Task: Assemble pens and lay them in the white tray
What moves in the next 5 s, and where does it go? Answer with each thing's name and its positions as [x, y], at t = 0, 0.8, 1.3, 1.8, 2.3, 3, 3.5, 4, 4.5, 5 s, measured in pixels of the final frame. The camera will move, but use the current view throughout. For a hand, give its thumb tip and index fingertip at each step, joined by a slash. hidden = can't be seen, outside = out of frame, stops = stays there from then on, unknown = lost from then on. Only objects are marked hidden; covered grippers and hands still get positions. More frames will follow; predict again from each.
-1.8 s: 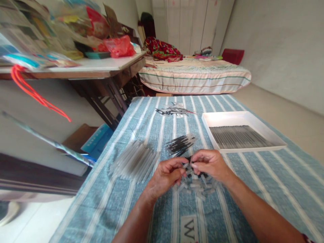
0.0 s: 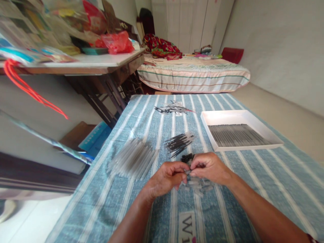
translucent grey pen barrel: [185, 173] [186, 173] [186, 171] [185, 172] [185, 171] [185, 170] [184, 167] [169, 160] [165, 154] [167, 157]
black pen end plug: [190, 170] [191, 169] [191, 168] hidden hidden hidden hidden hidden [161, 143] [152, 145]
left hand: [188, 178]/[192, 175] [188, 177]/[191, 178] [186, 176]/[190, 177] [187, 177]/[190, 177] [186, 176]/[188, 173] [189, 176]/[191, 172] [185, 171]/[185, 174] [178, 160]/[174, 162] [170, 151]/[166, 155] [167, 150]/[164, 150]
right hand: [190, 174]/[192, 173] [191, 172]/[191, 176] [191, 172]/[192, 172] [188, 168]/[195, 176] [189, 168]/[196, 175] [188, 164]/[196, 174] [188, 161]/[197, 172] [192, 187]/[194, 186] [193, 176]/[193, 178] [194, 174]/[194, 172]

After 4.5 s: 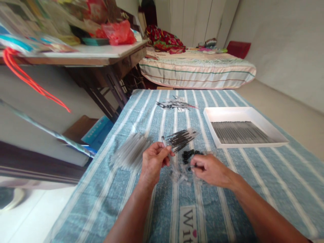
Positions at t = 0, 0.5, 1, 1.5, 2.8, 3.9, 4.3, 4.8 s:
translucent grey pen barrel: [167, 149] [169, 152] [170, 153] [173, 153] hidden [214, 128] [214, 129] [217, 132]
black pen end plug: [163, 138] [153, 140] [153, 141] [156, 143] hidden hidden hidden hidden
translucent pen cap: [193, 168] [195, 166] [192, 163] [187, 162] hidden hidden hidden hidden
right hand: [194, 171]/[194, 173] [195, 170]/[195, 168] [191, 167]/[194, 165] [187, 166]/[190, 165] [204, 146]/[203, 148] [215, 130]/[213, 129] [215, 130]/[212, 132] [216, 132]/[215, 136]

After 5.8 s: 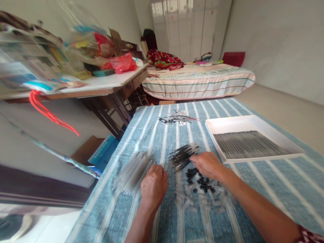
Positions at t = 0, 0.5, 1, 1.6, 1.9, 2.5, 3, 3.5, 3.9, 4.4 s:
translucent grey pen barrel: [158, 167] [164, 170] [167, 168] [157, 163] [166, 169] [168, 170] [171, 176] [171, 178] [173, 179] [175, 175]
black ink refill: hidden hidden [186, 164] [180, 175] [185, 166] [185, 160] [186, 164] [186, 165] [186, 166] [181, 169]
left hand: [163, 172]/[163, 177] [168, 171]/[170, 169] [170, 171]/[170, 172] [161, 164]/[159, 163] [169, 170]/[170, 166] [172, 172]/[174, 166] [176, 180]/[180, 174] [176, 181]/[180, 175] [178, 182]/[181, 176] [178, 179]/[181, 172]
right hand: [195, 162]/[194, 164] [195, 162]/[192, 164] [196, 161]/[193, 162] [189, 178]/[190, 182] [195, 160]/[194, 163] [196, 159]/[195, 163] [197, 156]/[197, 160] [196, 156]/[196, 161] [196, 157]/[197, 161] [190, 166]/[188, 169]

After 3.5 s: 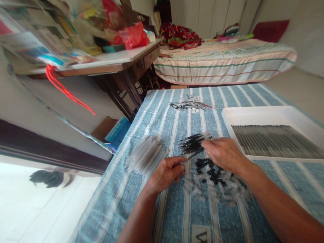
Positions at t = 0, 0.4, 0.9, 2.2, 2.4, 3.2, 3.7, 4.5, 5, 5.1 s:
translucent grey pen barrel: [179, 164] [181, 165] [183, 162] [189, 167] stops
left hand: [184, 168]/[188, 162] [186, 169]/[190, 164] [186, 166]/[190, 160] [191, 169]/[195, 163] [194, 171]/[197, 164] [196, 173]/[199, 173] [195, 172]/[195, 172] stops
right hand: [208, 146]/[208, 151] [207, 147]/[208, 151] [200, 156]/[197, 157] [199, 165]/[197, 162] [198, 164]/[194, 164] [198, 167]/[196, 171] [195, 165]/[201, 171] stops

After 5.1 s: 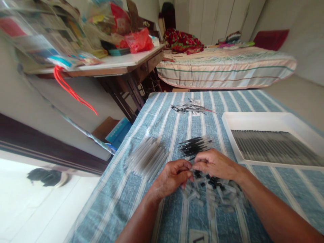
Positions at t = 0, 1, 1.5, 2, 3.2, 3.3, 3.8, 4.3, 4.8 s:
translucent grey pen barrel: [190, 170] [184, 166] [170, 159] [172, 162] [171, 160] [170, 159] [170, 159] [169, 158] [166, 155]
black pen end plug: hidden [191, 160] [170, 143] [168, 143] [160, 143] [160, 143] [159, 144] [156, 144] [148, 147]
translucent pen cap: hidden hidden hidden hidden [187, 178] [188, 177] [189, 174] [192, 162] [185, 161]
left hand: [194, 174]/[193, 173] [190, 169]/[193, 167] [175, 154]/[173, 157] [176, 153]/[173, 155] [172, 151]/[169, 154] [172, 151]/[168, 154] [171, 150]/[168, 154] [169, 150]/[166, 154] [164, 148]/[162, 152]
right hand: [192, 167]/[199, 173] [193, 160]/[201, 169] [200, 160]/[201, 162] [197, 170]/[199, 172] [190, 180]/[191, 181] [192, 177]/[191, 179] [192, 176]/[192, 180] [190, 163]/[193, 161] [187, 161]/[192, 161]

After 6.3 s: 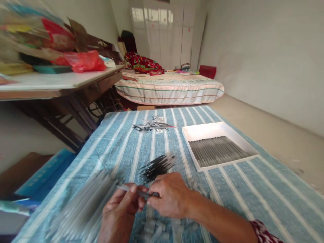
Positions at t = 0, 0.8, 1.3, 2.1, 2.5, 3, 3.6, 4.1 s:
translucent grey pen barrel: [138, 192] [196, 152] [196, 154] [198, 158] hidden hidden hidden hidden
black pen end plug: [117, 186] [189, 139] hidden hidden hidden hidden hidden hidden
translucent grey pen barrel: hidden hidden hidden hidden [116, 190] [125, 196] [135, 198] [139, 198]
left hand: [140, 186]/[139, 188] [137, 186]/[137, 186] [137, 186]/[137, 186] [113, 190]/[114, 189] [124, 198]/[124, 202] [131, 192]/[132, 196] [142, 197]/[146, 194] [146, 200]/[149, 198]
right hand: [148, 201]/[149, 204] [198, 154]/[198, 157] [197, 156]/[201, 161] [199, 157]/[205, 163] [182, 174]/[187, 179] [171, 187]/[171, 188] [169, 183]/[167, 186] [170, 177]/[169, 178]

